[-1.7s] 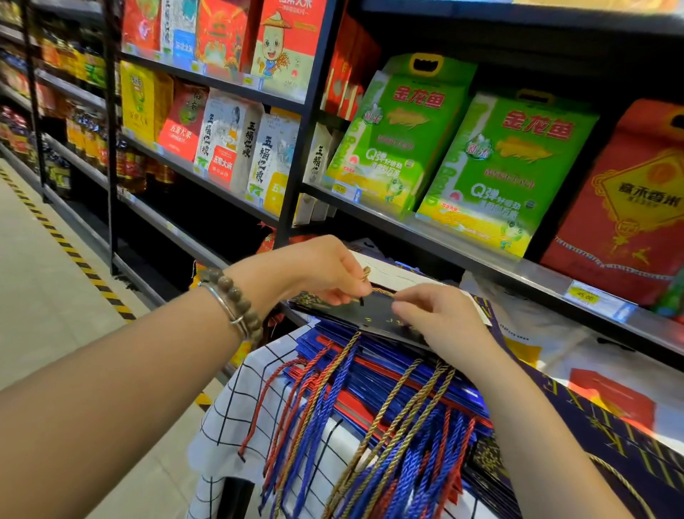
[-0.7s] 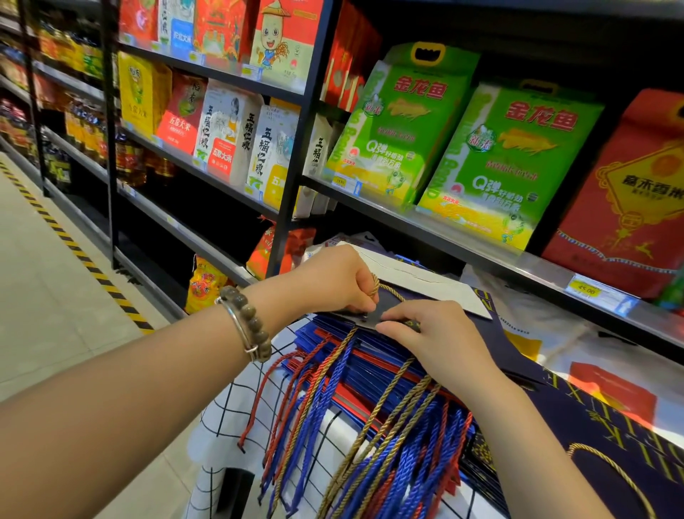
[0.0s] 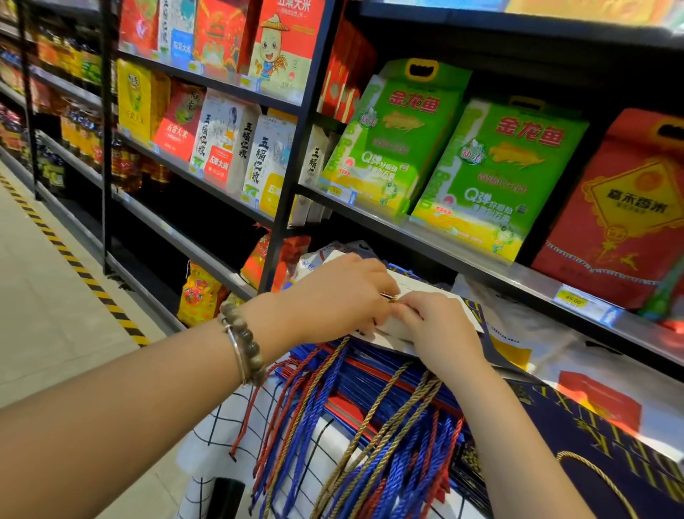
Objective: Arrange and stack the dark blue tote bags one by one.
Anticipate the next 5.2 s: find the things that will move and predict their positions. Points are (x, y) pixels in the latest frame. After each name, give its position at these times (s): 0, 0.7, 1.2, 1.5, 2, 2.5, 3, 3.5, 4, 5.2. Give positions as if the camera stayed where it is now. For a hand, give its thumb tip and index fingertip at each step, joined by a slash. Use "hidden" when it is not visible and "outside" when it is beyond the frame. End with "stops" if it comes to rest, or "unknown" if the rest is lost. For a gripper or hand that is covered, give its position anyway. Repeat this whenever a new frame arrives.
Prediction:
dark blue Milk Deluxe bag with gold handles: (411, 291) (401, 308) (392, 296) (396, 228) (458, 227) (416, 308) (411, 314) (411, 292) (433, 316) (425, 301)
left hand: (370, 325)/(371, 321) (367, 284)/(351, 291) (381, 278)/(366, 310) (445, 295)/(435, 258) (437, 257)/(448, 234) (416, 326)/(422, 315) (407, 327)/(418, 318) (480, 311)/(446, 338) (475, 254)/(483, 267) (443, 314)/(432, 313)
right hand: (393, 300)/(387, 317) (387, 323)/(383, 329) (394, 314)/(400, 311) (437, 236)/(431, 241) (503, 293)/(521, 304) (451, 362)/(447, 375) (376, 379)/(376, 409) (500, 257)/(492, 266) (450, 325)/(449, 342) (449, 327)/(440, 314)

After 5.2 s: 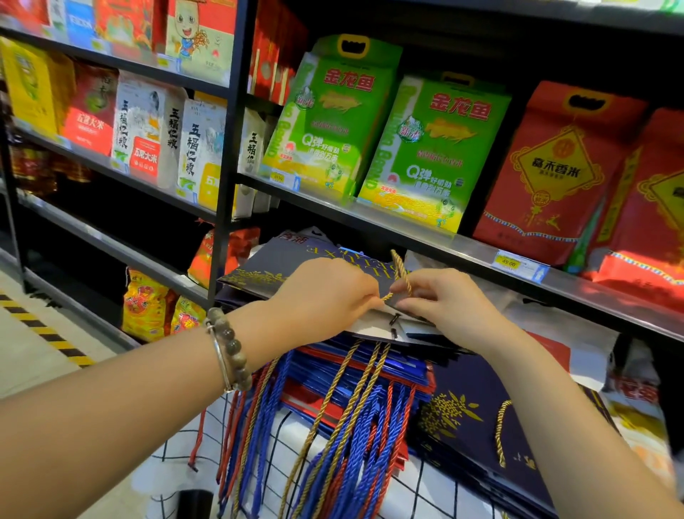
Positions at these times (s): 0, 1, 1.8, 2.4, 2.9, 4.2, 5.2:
dark blue Milk Deluxe bag with gold handles: (369, 280) (381, 280) (395, 296) (376, 239) (387, 154) (559, 422) (526, 418)
left hand: (386, 292)/(377, 292) (397, 291)/(371, 316) (389, 291)/(372, 301) (295, 241)/(305, 189) (277, 81)/(279, 75) (529, 388)/(496, 354) (545, 460)/(514, 414)
right hand: (394, 303)/(384, 292) (421, 315)/(412, 316) (414, 347)/(410, 340) (505, 265)/(491, 256) (462, 221)/(505, 198) (615, 447)/(657, 447) (535, 438)/(544, 416)

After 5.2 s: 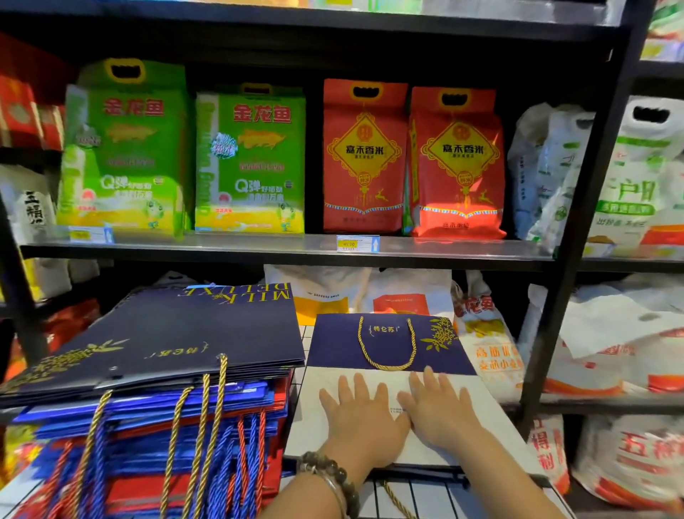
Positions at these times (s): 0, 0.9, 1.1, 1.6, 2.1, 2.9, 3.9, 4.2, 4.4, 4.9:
dark blue Milk Deluxe bag with gold handles: (390, 377) (401, 386) stops
dark blue Milk Deluxe bag with gold handles: (182, 326) (182, 326) (196, 329) (169, 345) (144, 366) (149, 356) (185, 342) (184, 349) (180, 349) (180, 345)
left hand: (407, 407)/(382, 377) (293, 365)/(316, 341) (142, 380)/(168, 318) (144, 403)/(173, 371) (93, 311)/(92, 360) (124, 370)/(127, 357) (133, 373)/(170, 334) (138, 376)/(172, 335) (134, 373)/(173, 334) (164, 376)/(181, 355)
right hand: (401, 390)/(407, 365) (390, 365)/(387, 337) (283, 362)/(260, 336) (174, 352)/(164, 354) (161, 342)/(163, 331) (124, 322)/(132, 324) (160, 354)/(171, 351) (150, 408)/(139, 396) (141, 391)/(145, 391) (123, 405)/(142, 377)

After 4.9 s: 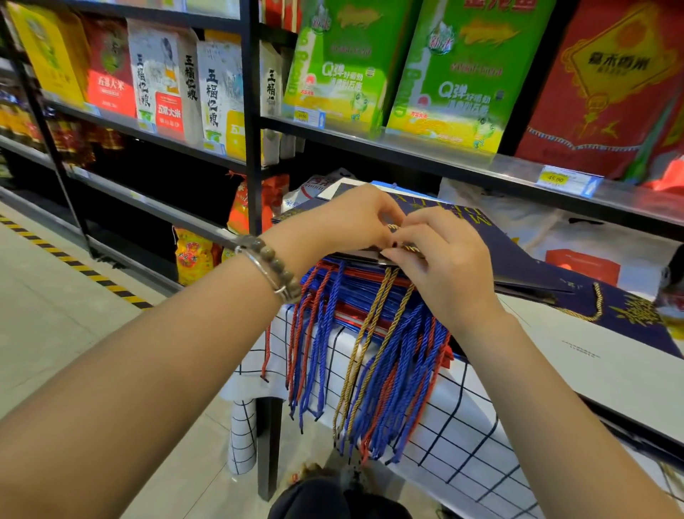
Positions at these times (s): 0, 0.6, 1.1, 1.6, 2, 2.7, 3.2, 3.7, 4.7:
dark blue Milk Deluxe bag with gold handles: (417, 219) (414, 178) (497, 30) (415, 207) (393, 219) (386, 220) (404, 209) (423, 205) (396, 207)
left hand: (401, 239)/(412, 228) (384, 153)/(392, 160) (449, 127)/(450, 112) (367, 211)/(342, 220) (394, 169)/(386, 190) (388, 210)/(388, 210) (384, 229)/(385, 213) (387, 227)/(388, 231) (379, 233)/(375, 248)
right hand: (383, 247)/(394, 233) (426, 177)/(422, 170) (566, 88)/(562, 101) (455, 221)/(468, 216) (455, 237)/(448, 251) (398, 164)/(392, 179) (388, 249)/(387, 232) (392, 226)/(382, 227) (361, 271)/(381, 280)

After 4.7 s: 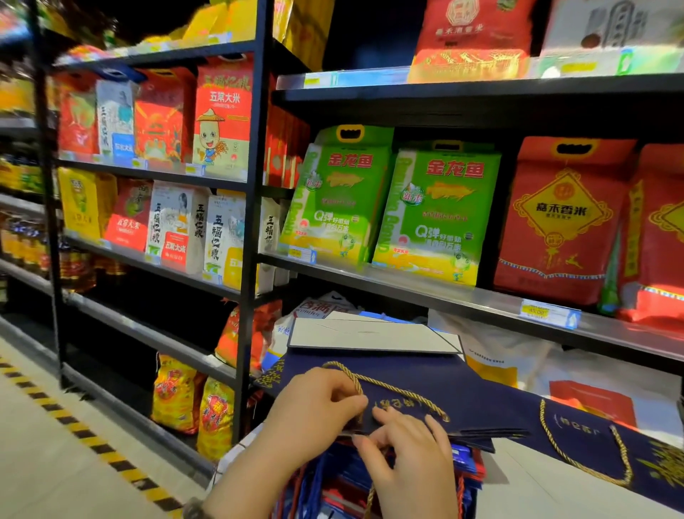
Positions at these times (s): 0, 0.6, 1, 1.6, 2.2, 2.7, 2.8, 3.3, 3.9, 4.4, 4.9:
dark blue Milk Deluxe bag with gold handles: (379, 380) (385, 386) (389, 393) (443, 245) (601, 395) (631, 507) (624, 505) (624, 508) (620, 508) outside outside
left hand: (366, 392)/(363, 412) (300, 353)/(311, 364) (303, 373)/(321, 335) (350, 189)/(350, 181) (523, 374)/(496, 347) (575, 493)/(521, 459) outside/(553, 465) outside/(574, 486) outside/(573, 495) (374, 368)/(362, 361) (379, 411)/(358, 389)
right hand: (349, 443)/(371, 457) (369, 436)/(359, 415) (414, 423)/(394, 404) (504, 325)/(527, 312) (667, 406)/outside outside (680, 518)/outside (600, 499)/(631, 476) (598, 507)/(627, 487) (631, 507)/(630, 494) (414, 426)/(422, 439)

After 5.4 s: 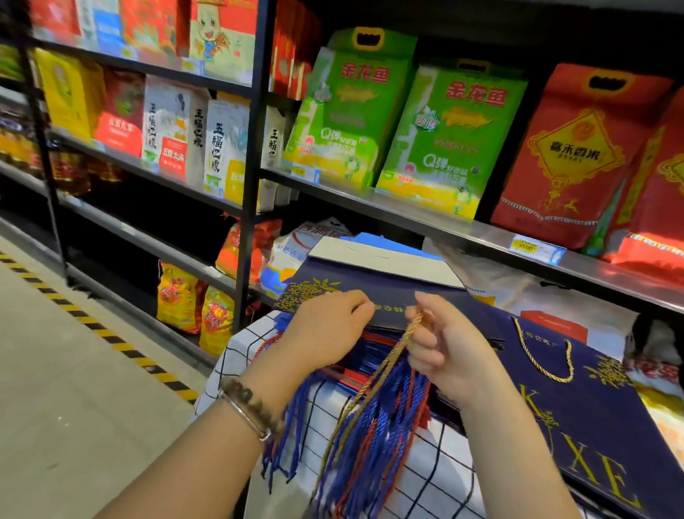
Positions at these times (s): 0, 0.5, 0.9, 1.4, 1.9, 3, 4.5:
dark blue Milk Deluxe bag with gold handles: (383, 289) (376, 289) (364, 283) (381, 285) (381, 290) (384, 289) (383, 232)
left hand: (372, 297)/(368, 310) (357, 281)/(354, 314) (331, 286)/(336, 282) (357, 284)/(357, 293) (354, 289)/(357, 295) (361, 289)/(365, 294) (399, 262)/(392, 272)
right hand: (407, 297)/(409, 317) (470, 225)/(448, 212) (403, 252)/(392, 257) (363, 311)/(363, 298) (363, 310)/(362, 304) (360, 301)/(349, 309) (390, 228)/(391, 225)

